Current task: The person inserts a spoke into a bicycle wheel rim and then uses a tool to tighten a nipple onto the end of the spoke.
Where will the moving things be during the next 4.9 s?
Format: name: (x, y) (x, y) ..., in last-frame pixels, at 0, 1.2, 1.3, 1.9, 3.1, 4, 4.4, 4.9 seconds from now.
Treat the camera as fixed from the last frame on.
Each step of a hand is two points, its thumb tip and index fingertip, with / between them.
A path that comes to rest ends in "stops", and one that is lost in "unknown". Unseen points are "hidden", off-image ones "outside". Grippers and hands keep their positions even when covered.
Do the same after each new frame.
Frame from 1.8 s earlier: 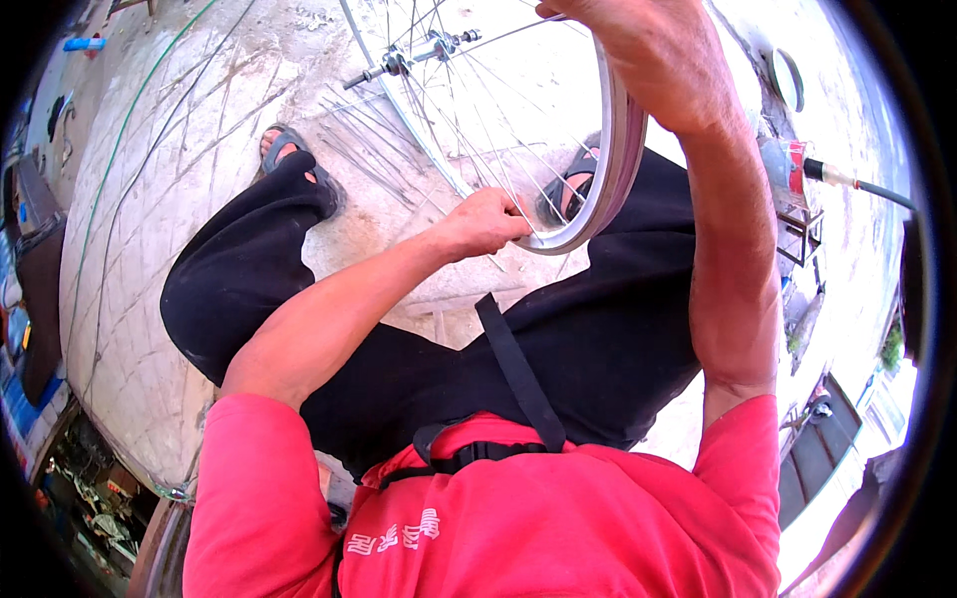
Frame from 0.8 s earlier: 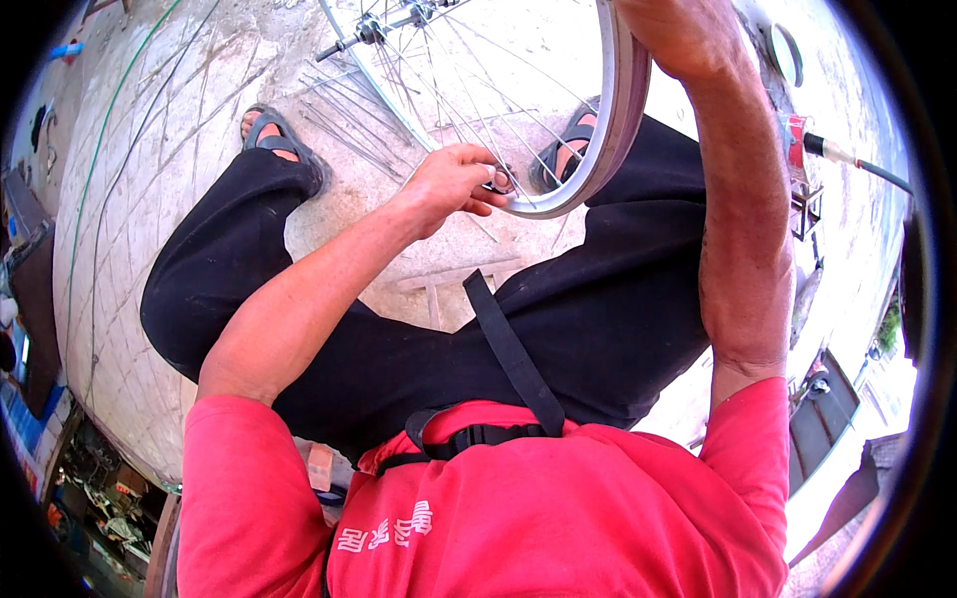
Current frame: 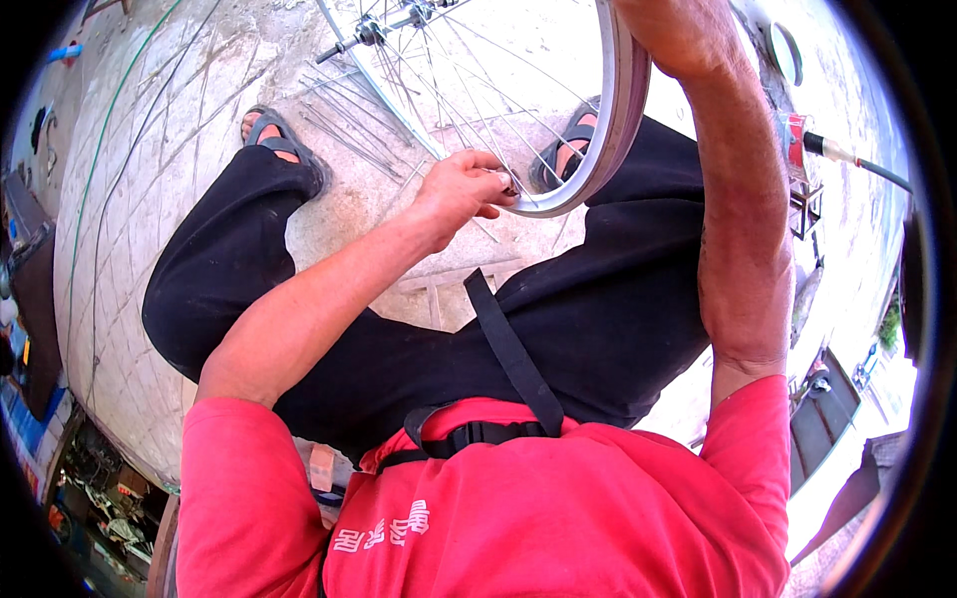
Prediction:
left hand: (506, 178)/(501, 169) (494, 172)/(505, 178) (493, 166)/(502, 172) (504, 165)/(506, 169) (507, 176)/(510, 166) (513, 181)/(523, 173) (508, 192)/(519, 180) (504, 180)/(504, 175)

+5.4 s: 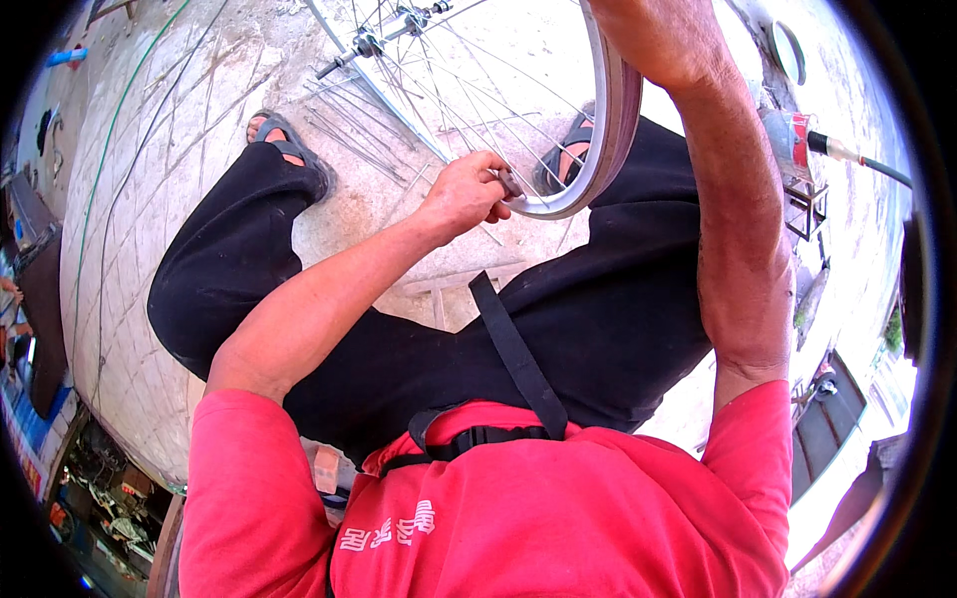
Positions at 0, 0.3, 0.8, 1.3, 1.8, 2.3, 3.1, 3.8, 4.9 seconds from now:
left hand: (502, 188)/(510, 173) (508, 190)/(514, 164) (512, 190)/(515, 166) (520, 188)/(517, 170) (511, 189)/(519, 164) (526, 181)/(525, 182) (510, 199)/(523, 186) (515, 184)/(509, 177) (522, 184)/(522, 192)

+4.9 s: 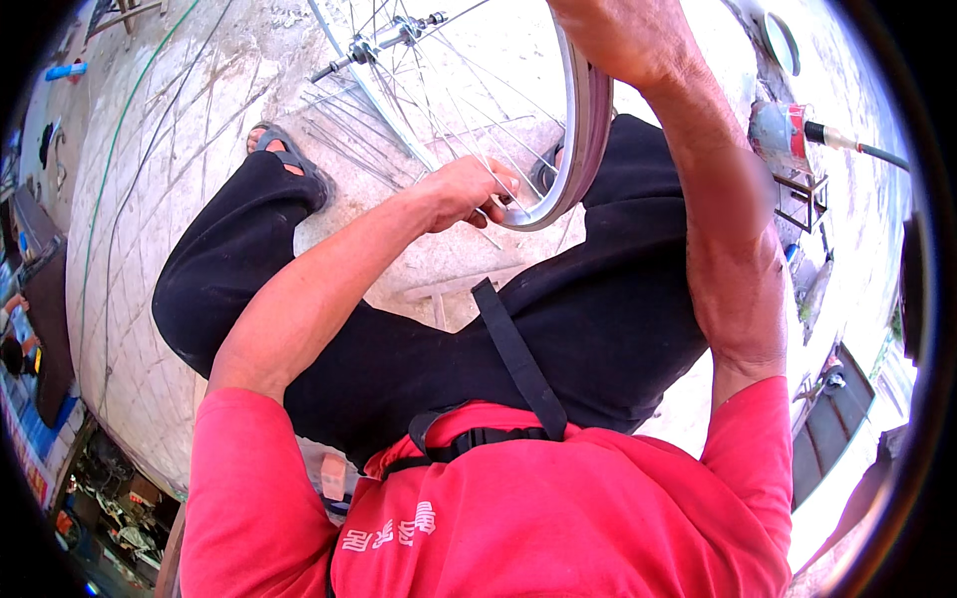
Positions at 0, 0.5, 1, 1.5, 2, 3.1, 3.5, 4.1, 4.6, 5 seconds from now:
silver spoked bicycle wheel: (453, 75) (451, 73) (447, 25) (441, 28) (447, 75) (452, 75) (452, 73) (443, 70) stops
small round metal spoke wrench: (498, 197) (502, 183) (498, 186) (494, 189) (509, 184) (497, 201) (489, 216) stops
left hand: (516, 187)/(517, 195) (498, 189)/(506, 185) (493, 189)/(499, 180) (491, 202)/(504, 193) (508, 188)/(519, 178) (515, 187)/(502, 189) (511, 199)/(495, 206) (511, 206)/(500, 215) stops

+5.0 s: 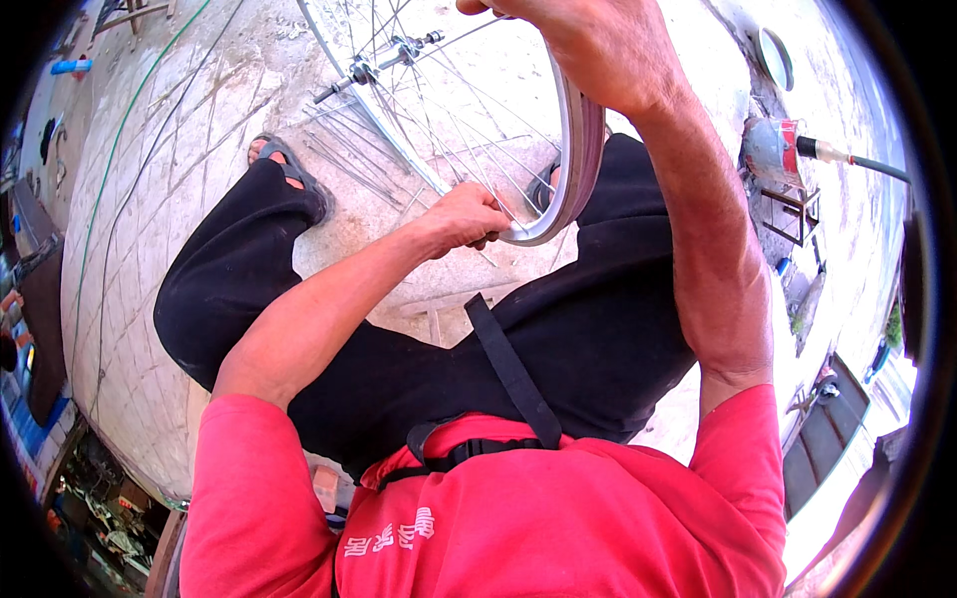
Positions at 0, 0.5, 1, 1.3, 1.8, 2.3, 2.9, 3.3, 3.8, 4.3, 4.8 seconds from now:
silver spoked bicycle wheel: (450, 93) (449, 93) (426, 93) (404, 91) (463, 108) (498, 120) (501, 120) (507, 118) stops
small round metal spoke wrench: (481, 239) (481, 238) hidden hidden hidden hidden hidden (485, 239) (505, 234) (510, 231) (514, 229)
left hand: (508, 224)/(502, 233) (509, 221)/(502, 235) (518, 214)/(511, 219) (522, 202)/(513, 212) (548, 220)/(537, 228) (514, 233)/(507, 239) (526, 243)/(518, 251) (506, 225)/(499, 224) (507, 251)/(515, 226) (517, 248)/(512, 224) (516, 244)/(520, 216)
right hand: outside outside (483, 16)/outside outside outside outside outside outside outside outside outside

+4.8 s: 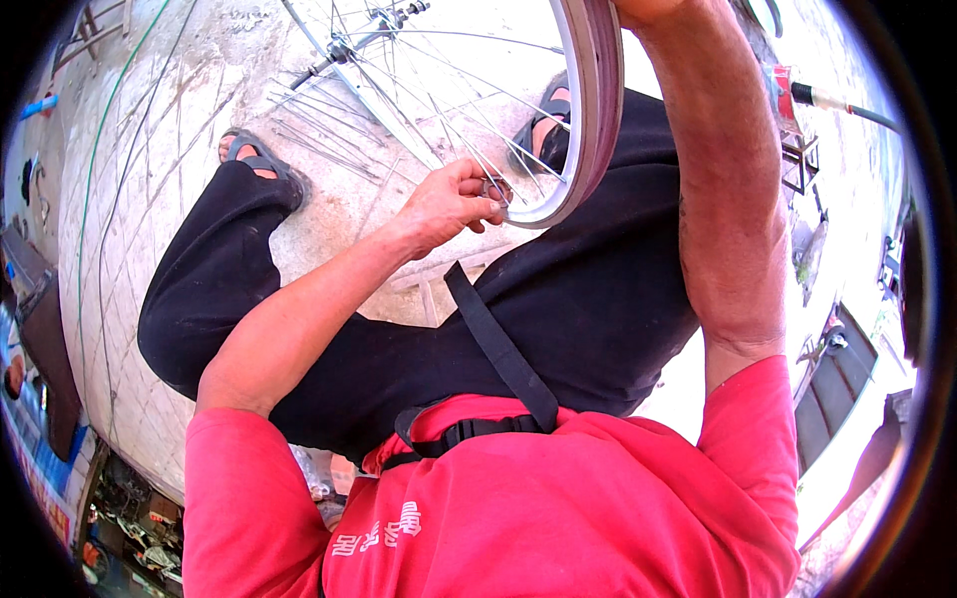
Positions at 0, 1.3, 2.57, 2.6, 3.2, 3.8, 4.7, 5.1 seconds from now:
left hand: (498, 207)/(501, 177) (494, 197)/(504, 179) (493, 202)/(504, 181) (493, 204)/(504, 181) (481, 184)/(494, 187) (489, 183)/(502, 187) (502, 183)/(501, 194) (490, 198)/(505, 178)

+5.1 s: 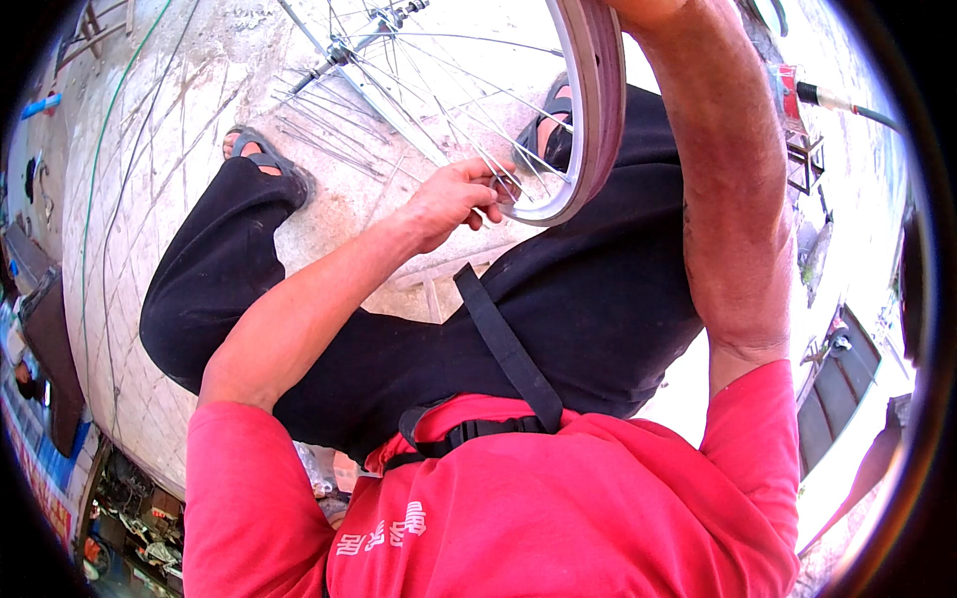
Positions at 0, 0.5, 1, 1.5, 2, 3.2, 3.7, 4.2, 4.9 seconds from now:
left hand: (493, 197)/(509, 176) (505, 191)/(512, 179) (501, 194)/(515, 180) (494, 196)/(502, 191) (506, 192)/(513, 183) (508, 190)/(506, 176) (513, 200)/(503, 206) stops

